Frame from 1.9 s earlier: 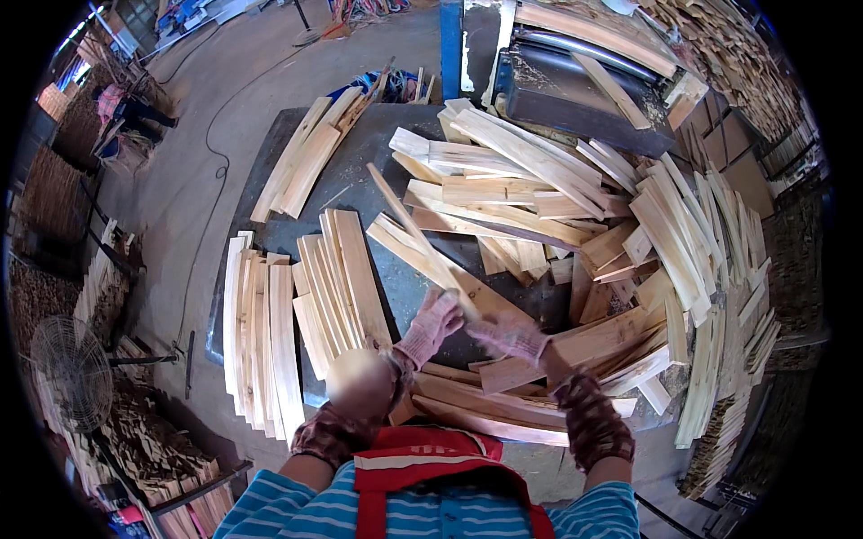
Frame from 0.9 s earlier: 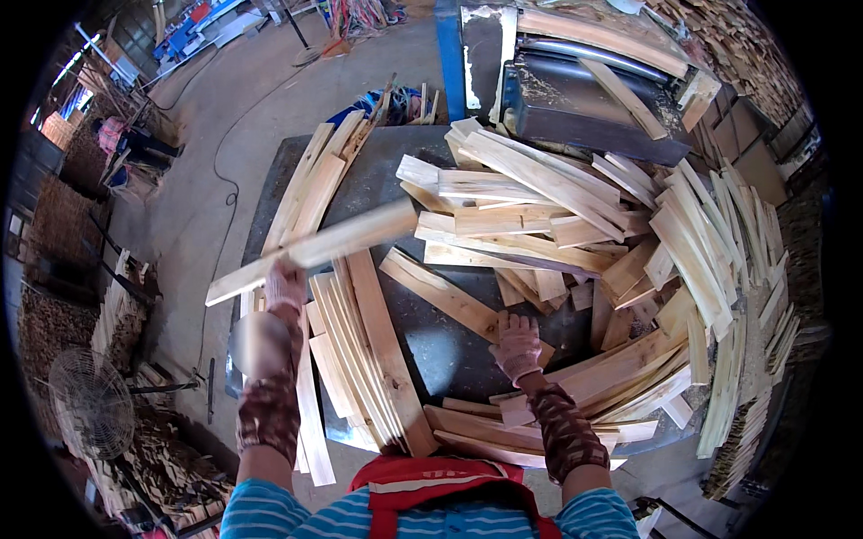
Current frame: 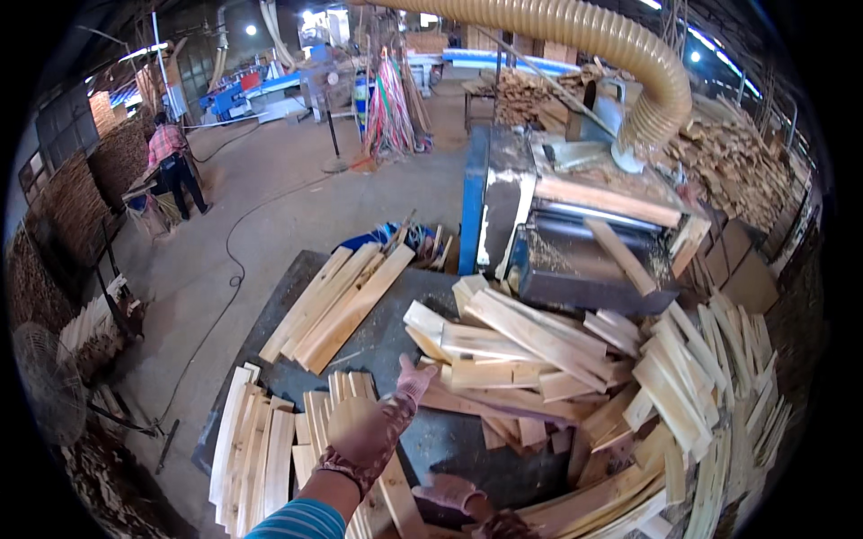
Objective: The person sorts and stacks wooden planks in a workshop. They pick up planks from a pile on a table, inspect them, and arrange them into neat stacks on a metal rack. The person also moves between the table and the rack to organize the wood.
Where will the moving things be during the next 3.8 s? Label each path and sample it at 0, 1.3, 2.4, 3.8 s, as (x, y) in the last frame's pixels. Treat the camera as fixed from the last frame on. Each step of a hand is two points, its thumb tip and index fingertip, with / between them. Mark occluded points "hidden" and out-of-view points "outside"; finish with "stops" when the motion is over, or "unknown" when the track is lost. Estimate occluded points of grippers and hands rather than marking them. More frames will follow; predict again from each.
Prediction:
tan plank with small dark knots: hidden (479, 504) (497, 426) (452, 433)
plank with dark bark edge: (492, 403) (398, 467) (422, 441) (349, 306)
left hand: (433, 366)/(408, 360) (347, 526)/(359, 511) (392, 517)/(401, 499) (416, 469)/(405, 451)
right hand: (415, 490)/(427, 479) (429, 538)/(425, 533) (451, 495)/(487, 473) (446, 524)/(440, 512)

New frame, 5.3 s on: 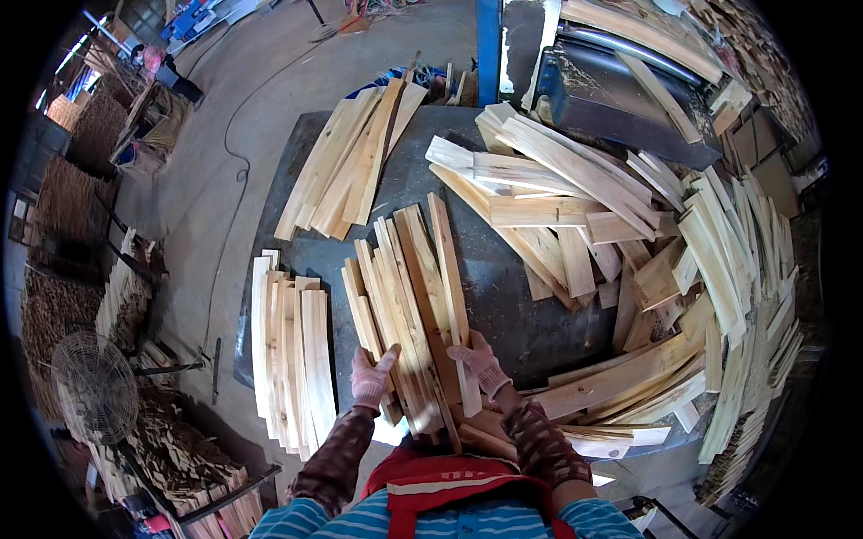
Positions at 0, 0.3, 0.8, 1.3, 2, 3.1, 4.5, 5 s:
tan plank with small dark knots: (452, 299) (452, 296) (465, 277) (439, 374) (421, 330) hidden hidden hidden
wide knotty wooden plank: (427, 290) (427, 290) (417, 280) (383, 265) (358, 297) hidden hidden hidden
grey-streaked plank with large knot: hidden hidden hidden hidden hidden (518, 180) (533, 181) (510, 285)
plank with dark lengthwise stripe: hidden hidden hidden hidden hidden (573, 169) (608, 217) (616, 281)
left hand: (395, 355)/(364, 347) (394, 346)/(358, 337) (422, 335)/(425, 311) (385, 346)/(387, 315) (341, 336)/(364, 313) (353, 345)/(340, 333) (490, 196)/(492, 156) (456, 336)/(452, 335)
right hand: (450, 348)/(459, 335) (446, 346)/(462, 328) (459, 362)/(465, 331) (440, 376)/(451, 355) (451, 358)/(453, 346) (603, 227)/(625, 208) (588, 301)/(623, 285) (583, 331)/(580, 324)

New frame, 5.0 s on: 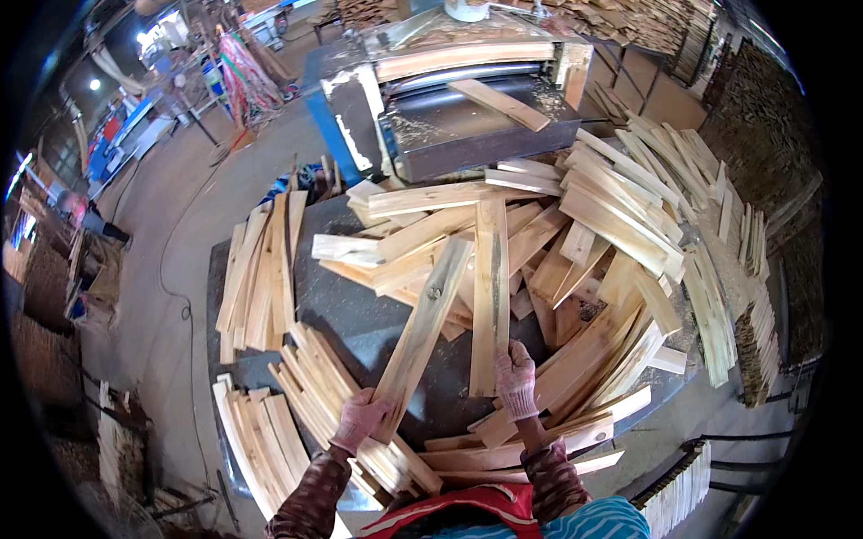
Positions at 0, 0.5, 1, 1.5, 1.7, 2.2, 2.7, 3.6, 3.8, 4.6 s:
grey-streaked plank with large knot: (422, 337) (376, 334) (380, 348) (373, 350) (373, 350) (395, 338) (382, 322) (361, 393) (381, 391) (358, 321)
plank with dark lengthwise stripe: (491, 296) (429, 337) (436, 358) (446, 362) (447, 358) (433, 368) stops
left hand: (390, 397)/(389, 398) (372, 414)/(378, 414) (374, 420)/(378, 409) (381, 407)/(410, 402) (380, 404)/(411, 398) (400, 403)/(407, 404) (398, 421)/(402, 419) (356, 422)/(356, 417) (355, 421)/(355, 415) (341, 412)/(298, 378)
right hand: (500, 348)/(497, 343) (469, 377)/(463, 371) (466, 390)/(460, 387) (466, 385)/(459, 387) (467, 389)/(460, 387) (410, 408)/(404, 385) (418, 411)/(406, 394) (409, 440)/(412, 433) (410, 429)/(408, 428) (464, 312)/(475, 288)

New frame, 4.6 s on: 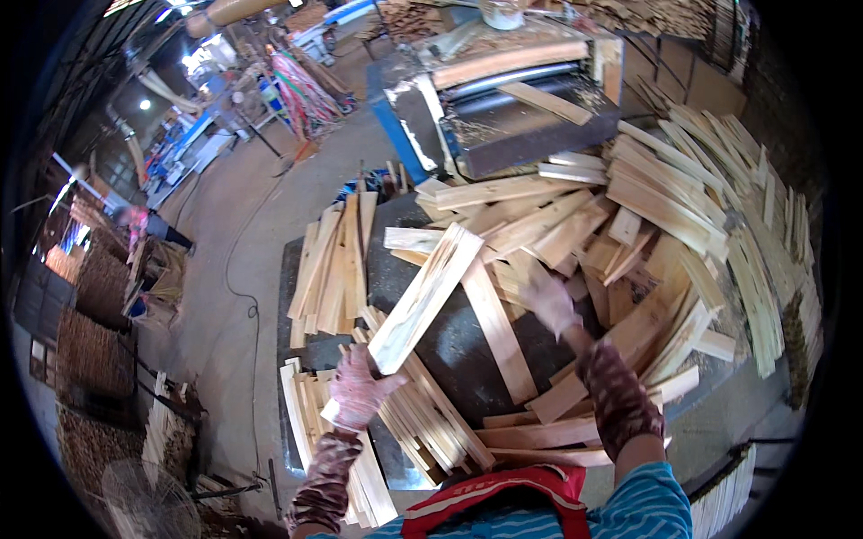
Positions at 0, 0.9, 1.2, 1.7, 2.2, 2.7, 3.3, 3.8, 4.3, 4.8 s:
grey-streaked plank with large knot: (425, 296) (431, 331) (439, 339) (427, 332) (432, 337) (446, 348) (458, 366) (460, 365) (459, 366) (428, 378)
plank with dark lengthwise stripe: (498, 327) (503, 325) (528, 340) (534, 340) (536, 341) (528, 343) stops
bundle of wooden planks: (421, 411) (421, 411) (421, 411) (421, 411) (421, 411) (421, 411) (421, 411) (421, 411) (421, 411) (407, 391)
left hand: (405, 381)/(367, 349) (429, 368)/(431, 358) (438, 369)/(441, 356) (431, 363)/(434, 351) (436, 367)/(439, 353) (443, 368)/(446, 361) (447, 374)/(457, 370) (455, 376)/(463, 372) (467, 395)/(473, 395) (399, 400)/(379, 393)
right hand: (520, 292)/(530, 271) (528, 344)/(512, 354) (556, 352)/(526, 354) (582, 355)/(537, 361) (565, 363)/(545, 368) (539, 374)/(539, 362) (533, 386)/(543, 370) (496, 410)/(491, 407) (498, 417)/(491, 415) (475, 443)/(473, 428)

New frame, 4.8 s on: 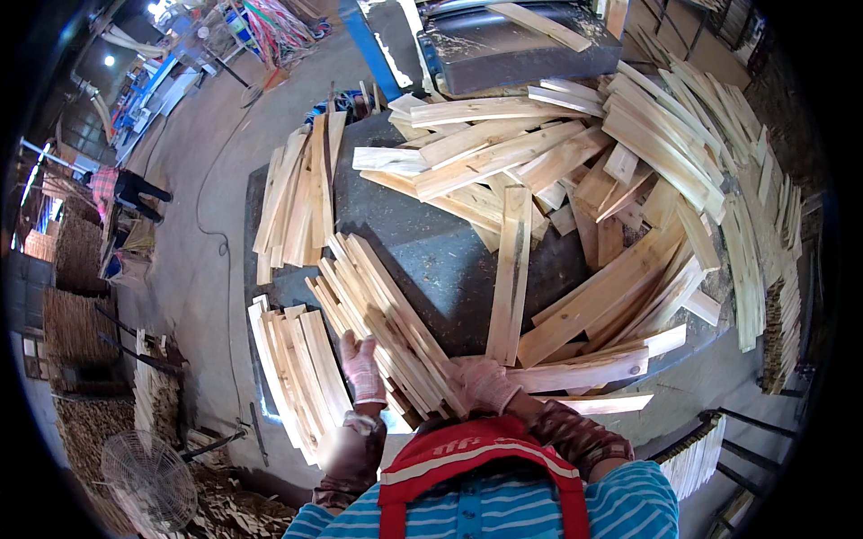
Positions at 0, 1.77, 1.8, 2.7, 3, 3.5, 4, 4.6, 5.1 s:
bundle of wooden planks: (378, 330) (373, 315) (372, 313) (654, 324) (747, 394) (718, 463) (678, 480) (640, 478) (652, 476)
left hand: (371, 337)/(350, 329) (351, 342)/(357, 355) (348, 344)/(353, 355) (629, 388)/(641, 389) (715, 427)/(707, 432) (726, 443)/(717, 442) (698, 469)/(696, 460) (672, 457)/(674, 453) (672, 460)/(677, 449)
right hand: (452, 385)/(450, 368) (398, 349)/(412, 305) (397, 354)/(412, 305) (609, 492)/(677, 453) (681, 505)/(713, 491) (714, 490)/(708, 503) (684, 488)/(668, 496) (652, 463)/(646, 457) (652, 479)/(651, 488)

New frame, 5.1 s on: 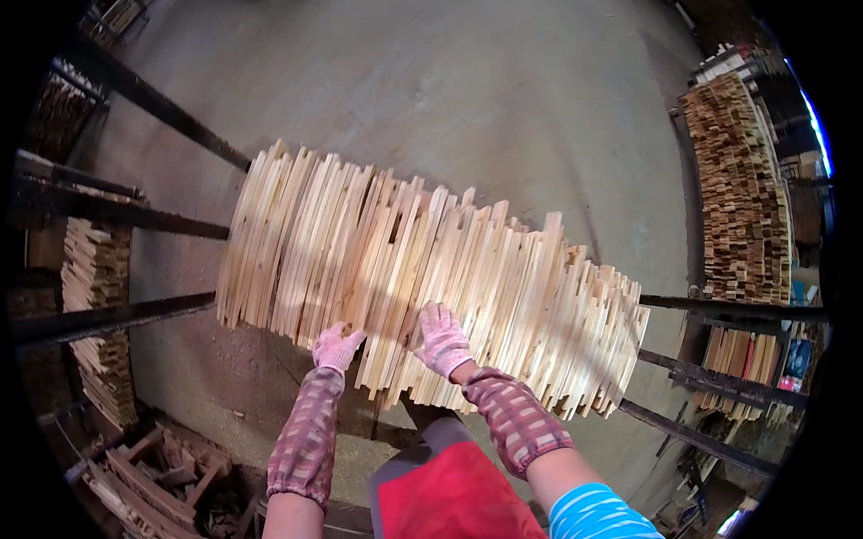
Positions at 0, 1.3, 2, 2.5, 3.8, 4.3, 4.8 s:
left hand: (363, 335)/(340, 326) outside/(498, 535) outside outside outside outside outside
right hand: (423, 344)/(426, 309) (347, 485)/(356, 478) outside outside outside outside outside

